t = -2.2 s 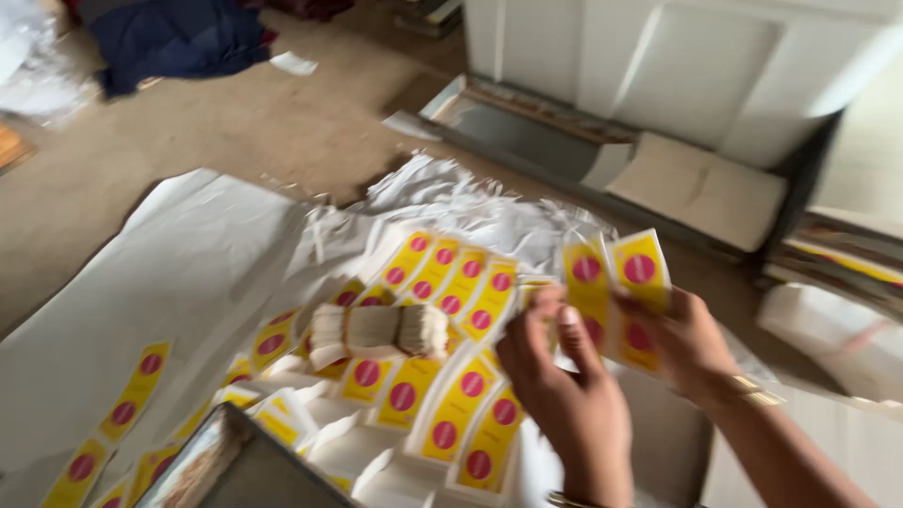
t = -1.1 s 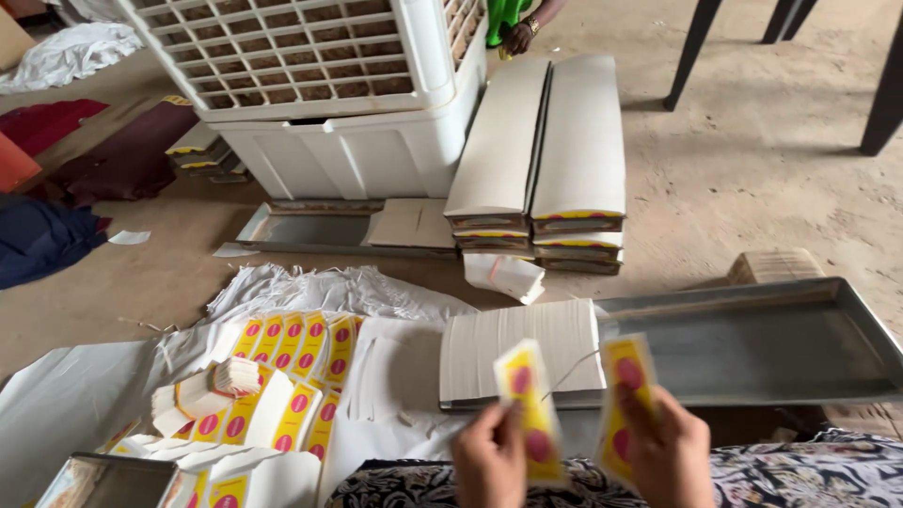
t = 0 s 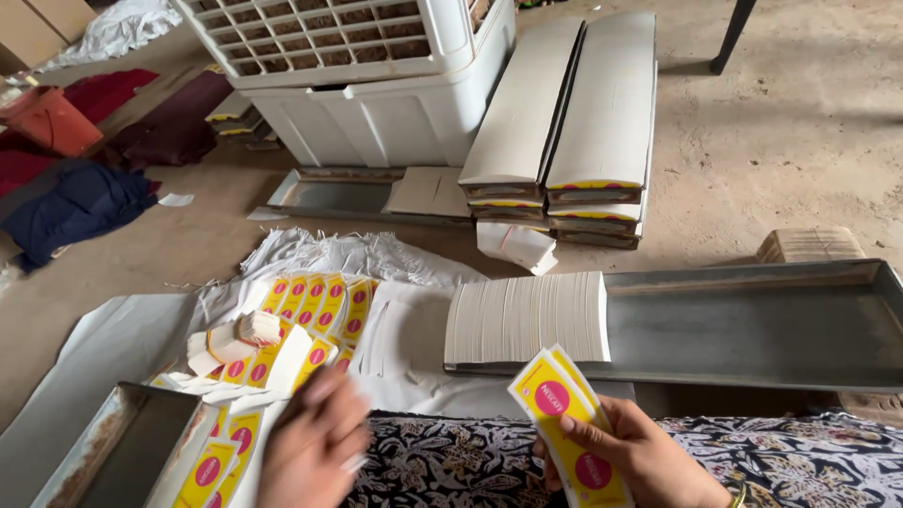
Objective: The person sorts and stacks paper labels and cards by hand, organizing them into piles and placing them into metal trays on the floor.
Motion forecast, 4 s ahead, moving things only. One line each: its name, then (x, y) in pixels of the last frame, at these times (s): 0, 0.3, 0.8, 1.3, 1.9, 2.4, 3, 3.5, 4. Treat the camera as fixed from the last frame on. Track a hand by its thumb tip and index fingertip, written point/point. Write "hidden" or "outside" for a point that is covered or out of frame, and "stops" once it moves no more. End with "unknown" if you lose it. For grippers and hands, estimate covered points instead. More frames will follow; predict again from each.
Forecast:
thin stack of yellow labels: (571, 432) (500, 452) outside outside (536, 343) (658, 301) (628, 300) (619, 303) hidden
left hand: (360, 377)/(348, 384) (330, 488)/(318, 446) outside outside/(296, 495) (482, 313)/(482, 304) (629, 258)/(635, 244) (618, 311)/(614, 298) (629, 340)/(621, 293) (308, 348)/(295, 311)
right hand: (563, 417)/(550, 429) (487, 459)/(473, 445) outside/(331, 484) outside/(355, 477) (602, 309)/(591, 280) (664, 290)/(670, 285) (626, 290)/(631, 292) (627, 300)/(621, 286) (623, 294)/(624, 291)

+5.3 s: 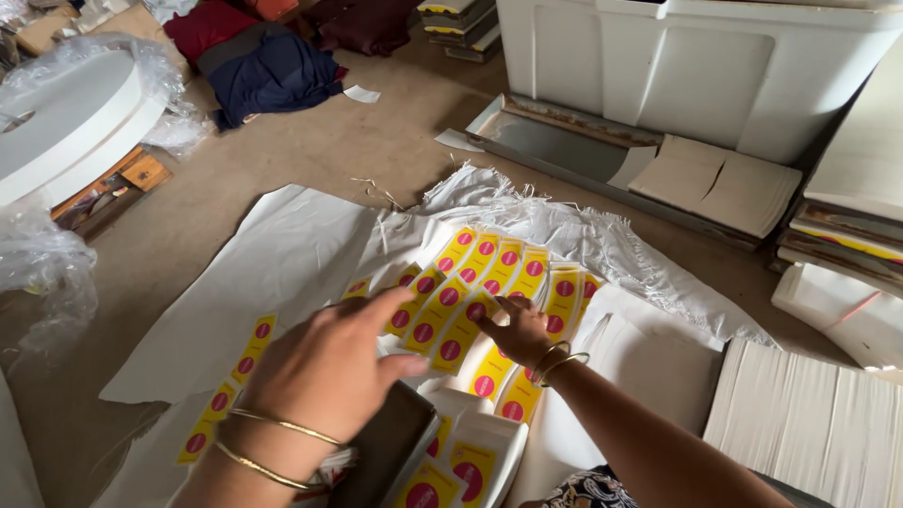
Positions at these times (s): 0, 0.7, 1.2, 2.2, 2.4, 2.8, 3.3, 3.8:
thick stack of yellow labels: (443, 319) (402, 298) (419, 296) (403, 278) (372, 290) (392, 270) (409, 261) (376, 281)
left hand: (424, 362)/(408, 288) (382, 329)/(366, 287) (348, 375)/(325, 340) (347, 390)/(343, 365) (355, 389)/(346, 367) (352, 392)/(344, 364) (356, 395)/(347, 370) (356, 400)/(348, 374)
right hand: (476, 322)/(496, 298) (436, 335)/(449, 291) (443, 322)/(443, 297) (431, 299)/(435, 285) (419, 344)/(406, 298) (420, 306)/(427, 295) (412, 300)/(423, 270) (404, 332)/(398, 303)

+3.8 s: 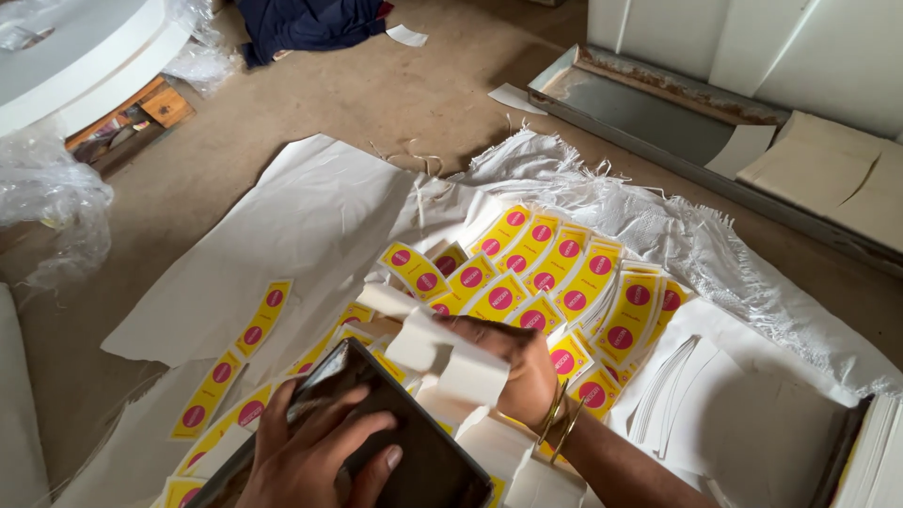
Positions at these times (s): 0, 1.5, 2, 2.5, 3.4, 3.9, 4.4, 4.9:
left hand: (388, 456)/(381, 420) outside outside unknown
right hand: (452, 377)/(448, 342) outside unknown

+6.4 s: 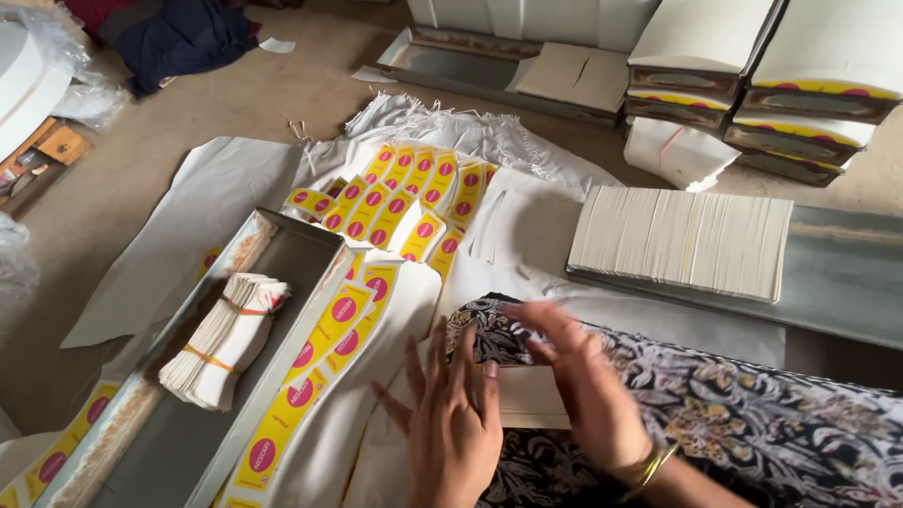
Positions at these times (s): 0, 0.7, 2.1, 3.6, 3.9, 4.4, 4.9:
thick stack of yellow labels: (525, 395) (497, 407) (494, 391) (820, 240) (818, 244) (830, 244) (824, 254)
left hand: (490, 368)/(466, 324) (452, 432)/(464, 360) (464, 368)/(467, 358) (821, 283)/(816, 219) (798, 284)/(795, 216) (818, 290)/(814, 217) (840, 298)/(861, 209)
right hand: (582, 342)/(515, 316) (526, 448)/(516, 365) (523, 414)/(518, 354) (830, 211)/(856, 216) (850, 202)/(865, 211) (849, 208)/(860, 212) (855, 211)/(851, 217)

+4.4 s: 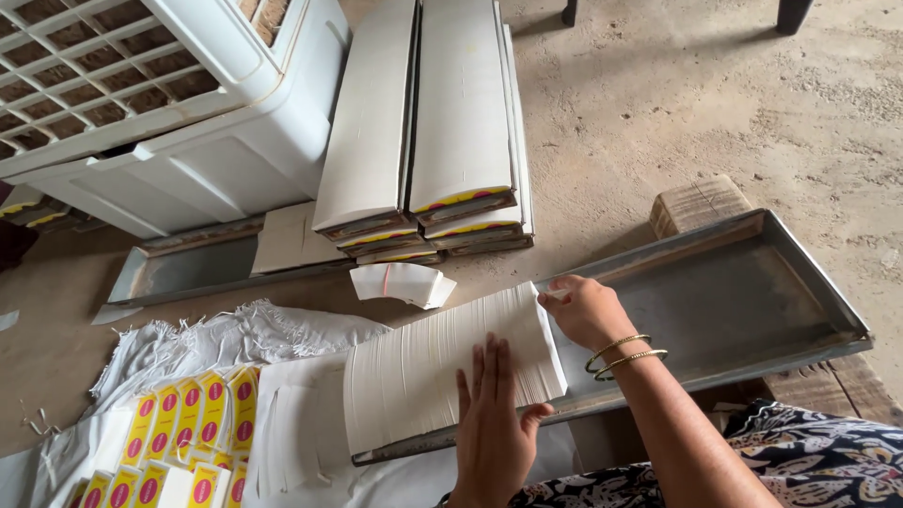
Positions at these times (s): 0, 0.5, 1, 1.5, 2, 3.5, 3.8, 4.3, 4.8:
left hand: (545, 402)/(503, 342) (560, 406)/(525, 328) (538, 384)/(496, 315) (532, 376)/(504, 328) (163, 456)/(162, 441) outside outside outside outside
right hand: (541, 297)/(557, 286) (544, 301)/(551, 296) (546, 302)/(548, 306) (552, 342)/(539, 313) (484, 365)/(479, 359) outside outside outside outside

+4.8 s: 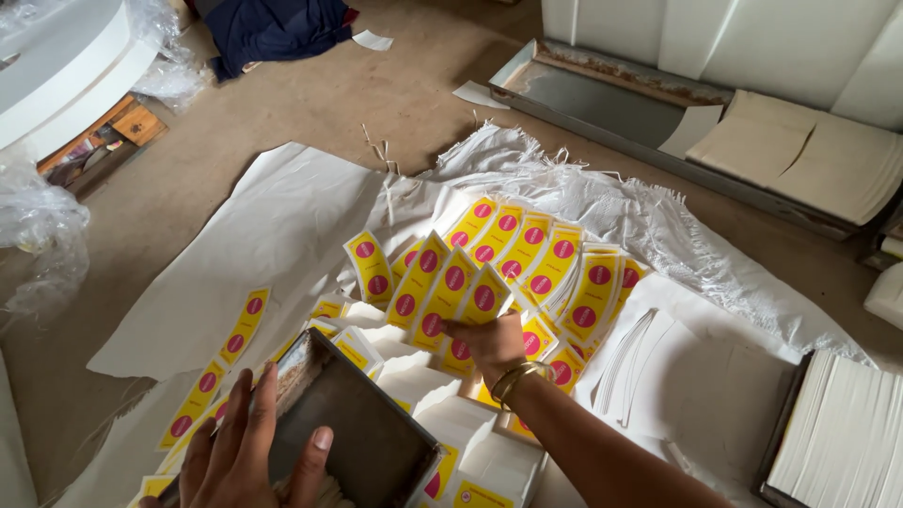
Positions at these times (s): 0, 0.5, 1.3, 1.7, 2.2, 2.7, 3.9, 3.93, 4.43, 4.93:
fanned stack of yellow labels: (446, 299) (439, 294) (411, 305) (436, 295) (447, 284) (445, 286) (448, 286) (446, 285) (438, 301) (442, 302)
left hand: (322, 431)/(264, 367) (319, 434)/(280, 381) (327, 428)/(292, 382) (322, 409)/(292, 336) (418, 273)/(432, 240) (430, 258)/(429, 238) (429, 260)/(438, 248) (424, 265)/(433, 254) (425, 288)/(427, 280) (416, 291)/(424, 268)
right hand: (440, 325)/(449, 300) (446, 324)/(451, 298) (439, 331)/(439, 300) (449, 317)/(453, 306) (450, 298)/(463, 280) (459, 290)/(465, 276) (464, 295)/(470, 278) (460, 299)/(468, 280) (454, 310)/(453, 296) (455, 320)/(470, 302)

